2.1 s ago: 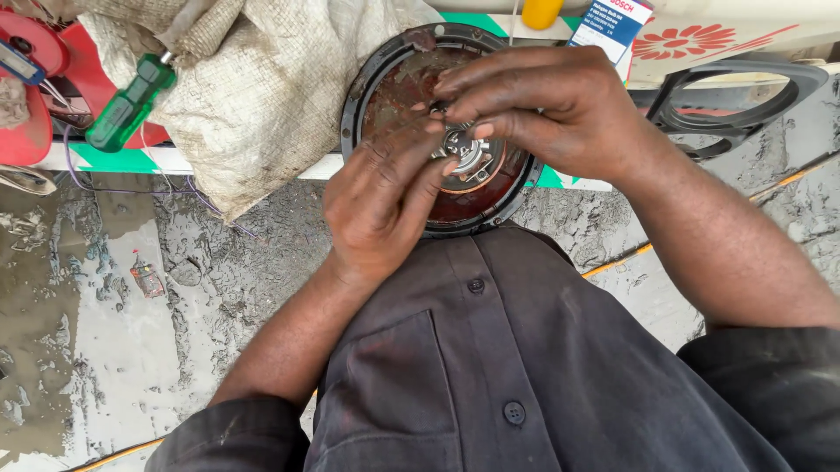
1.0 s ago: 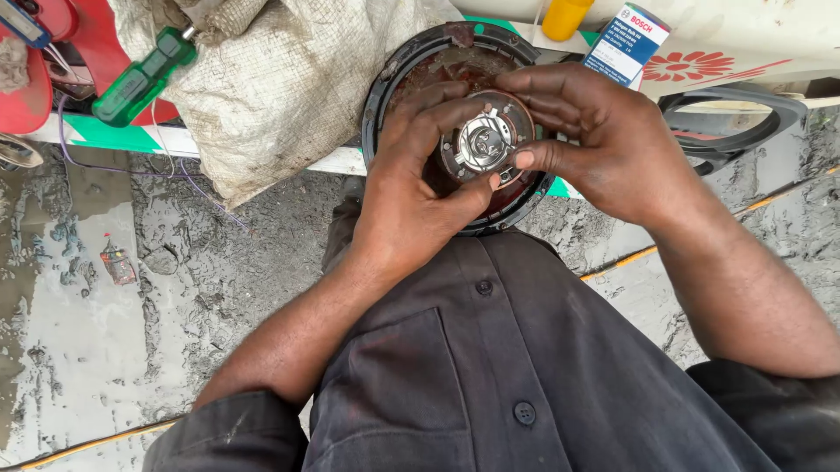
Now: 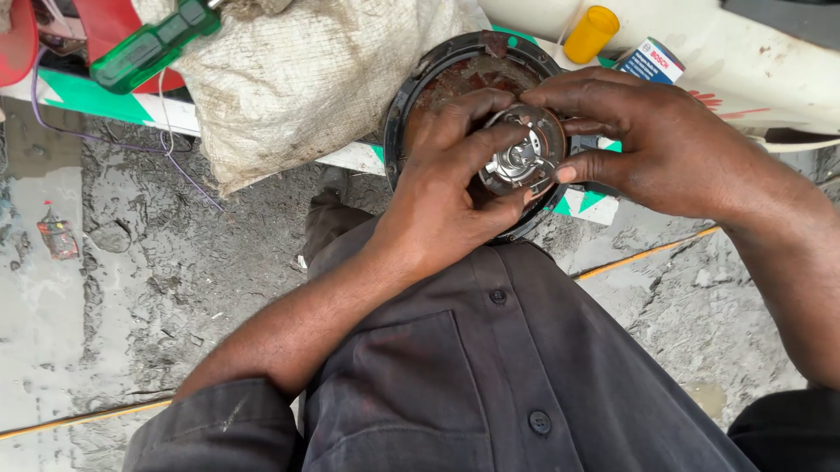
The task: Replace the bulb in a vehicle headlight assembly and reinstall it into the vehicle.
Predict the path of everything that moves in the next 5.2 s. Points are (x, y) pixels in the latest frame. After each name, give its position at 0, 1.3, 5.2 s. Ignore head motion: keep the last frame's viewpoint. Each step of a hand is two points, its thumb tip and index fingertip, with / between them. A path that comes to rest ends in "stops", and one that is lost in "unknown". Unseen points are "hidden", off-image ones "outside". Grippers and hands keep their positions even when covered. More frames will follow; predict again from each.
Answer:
round rusty headlight assembly: (483, 136) (477, 155) (386, 269)
left hand: (523, 197)/(523, 126) (512, 217)/(515, 164) unknown
right hand: (559, 174)/(534, 93) (518, 232)/(521, 119) (403, 296)/(467, 222)

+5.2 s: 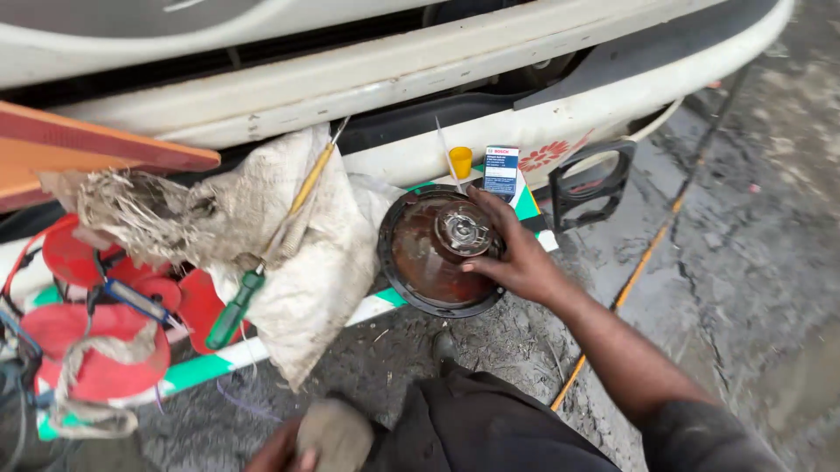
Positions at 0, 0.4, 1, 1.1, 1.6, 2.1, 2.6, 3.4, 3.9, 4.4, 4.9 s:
round rusty headlight assembly: (444, 250) (457, 272) (456, 256) (456, 253) (452, 236) (456, 250) (460, 251) (419, 256) (422, 261) (425, 266) (458, 255)
round grey rubber dust cap: hidden (454, 244) (459, 218) (457, 223) (468, 235) (474, 251) (482, 255) (416, 268) (419, 272) (422, 276) (471, 237)
right hand: (465, 269)/(480, 191) (470, 286)/(482, 214) (494, 199)/(480, 175) (482, 191)/(465, 181) (512, 190)/(491, 195) (480, 240)/(473, 212) (486, 249)/(487, 222) (420, 263)/(406, 232) (435, 278)/(427, 272) (430, 251)/(408, 247) (481, 234)/(464, 205)

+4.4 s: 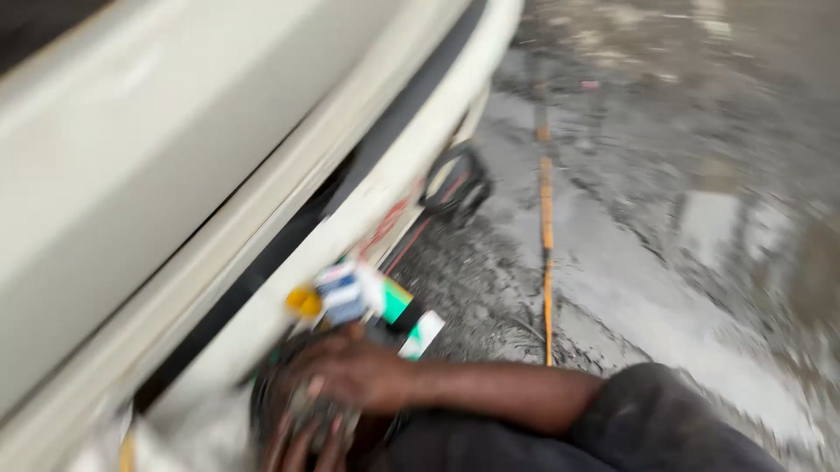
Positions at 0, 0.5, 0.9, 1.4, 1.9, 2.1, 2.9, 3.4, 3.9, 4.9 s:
round rusty headlight assembly: (319, 400) (346, 378) (363, 374) outside outside outside outside outside outside outside
round grey rubber dust cap: (319, 413) (346, 369) (378, 358) outside outside outside outside outside outside outside
left hand: (345, 429)/(344, 413) (326, 436)/(314, 425) (342, 409)/(313, 395) outside outside outside outside outside outside outside
right hand: (315, 390)/(294, 387) (353, 365)/(327, 337) (387, 386)/(359, 341) outside outside outside outside outside outside outside

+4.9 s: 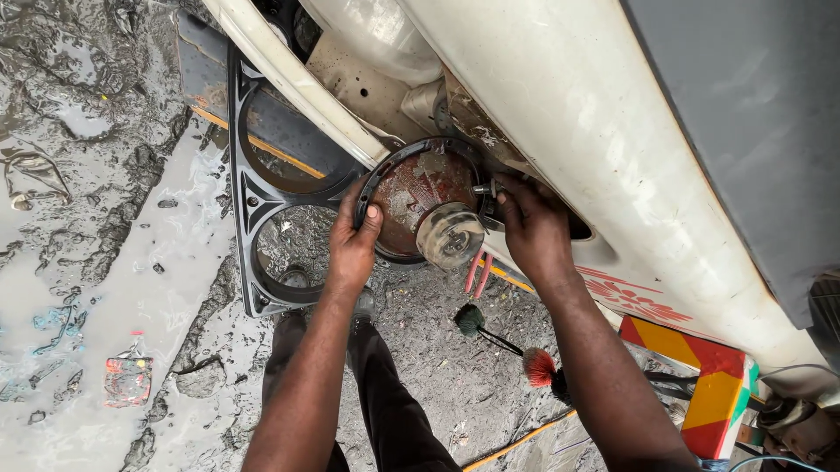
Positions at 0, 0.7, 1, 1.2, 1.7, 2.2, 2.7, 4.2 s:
round rusty headlight assembly: (423, 202) (410, 224) (414, 224) (414, 224) (425, 224) (425, 216) (420, 204) (402, 195)
round grey rubber dust cap: (451, 237) (430, 256) (433, 255) (432, 255) (443, 255) (456, 253) (449, 247) (431, 230)
small wired bulb socket: (484, 190) (524, 214) (530, 229) (534, 231) (523, 211) (484, 194) (484, 195) (463, 188)
left hand: (378, 207)/(367, 178) (363, 239)/(355, 218) (364, 238)/(354, 216) (363, 238)/(357, 220) (370, 237)/(367, 221) (377, 230)/(365, 202) (367, 216)/(363, 186) (351, 193)/(348, 168)
right hand: (501, 195)/(501, 174) (510, 219)/(524, 205) (511, 239)/(532, 208) (512, 240)/(530, 213) (526, 223)/(527, 193) (485, 206)/(487, 185) (484, 196)/(482, 179) (474, 183)/(459, 169)

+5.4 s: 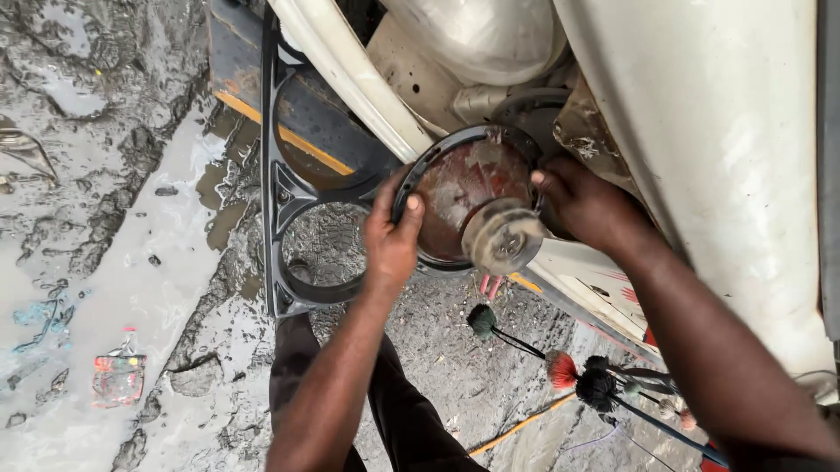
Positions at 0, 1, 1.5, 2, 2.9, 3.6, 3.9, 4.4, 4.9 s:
round rusty headlight assembly: (469, 197) (471, 190) (505, 208) (532, 195) (536, 195) (535, 198) (537, 200) (508, 184) (504, 174)
round grey rubber dust cap: (504, 237) (526, 208) (559, 193) (579, 173) (582, 175) (580, 181) (579, 181) (548, 162) (547, 158)
left hand: (419, 200)/(409, 169) (436, 207)/(414, 177) (497, 224)/(443, 181) (526, 203)/(465, 163) (534, 204)/(471, 164) (534, 206)/(473, 167) (543, 209)/(474, 165) (556, 225)/(560, 197) (562, 221)/(565, 195)
right hand: (531, 184)/(539, 193) (599, 87)/(589, 90) (591, 137)/(578, 117) (588, 164)/(590, 144) (598, 156)/(606, 137) (602, 176)/(611, 154) (606, 170)/(604, 147) (575, 162)/(578, 143) (574, 156)/(575, 139)

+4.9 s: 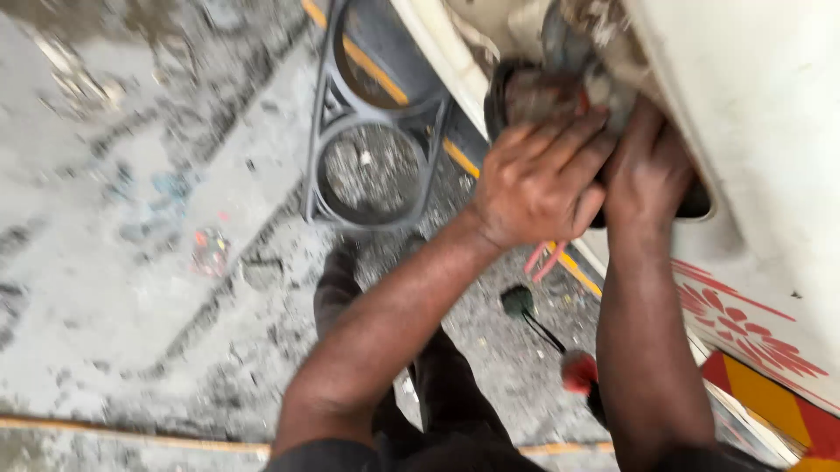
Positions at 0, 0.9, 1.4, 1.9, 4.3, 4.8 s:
round rusty headlight assembly: (545, 111) (567, 175) (601, 159) (636, 141) hidden hidden
left hand: (599, 169)/(609, 132) (681, 126)/(643, 104) unknown
right hand: (654, 106)/(661, 83) (657, 142)/(673, 115) unknown

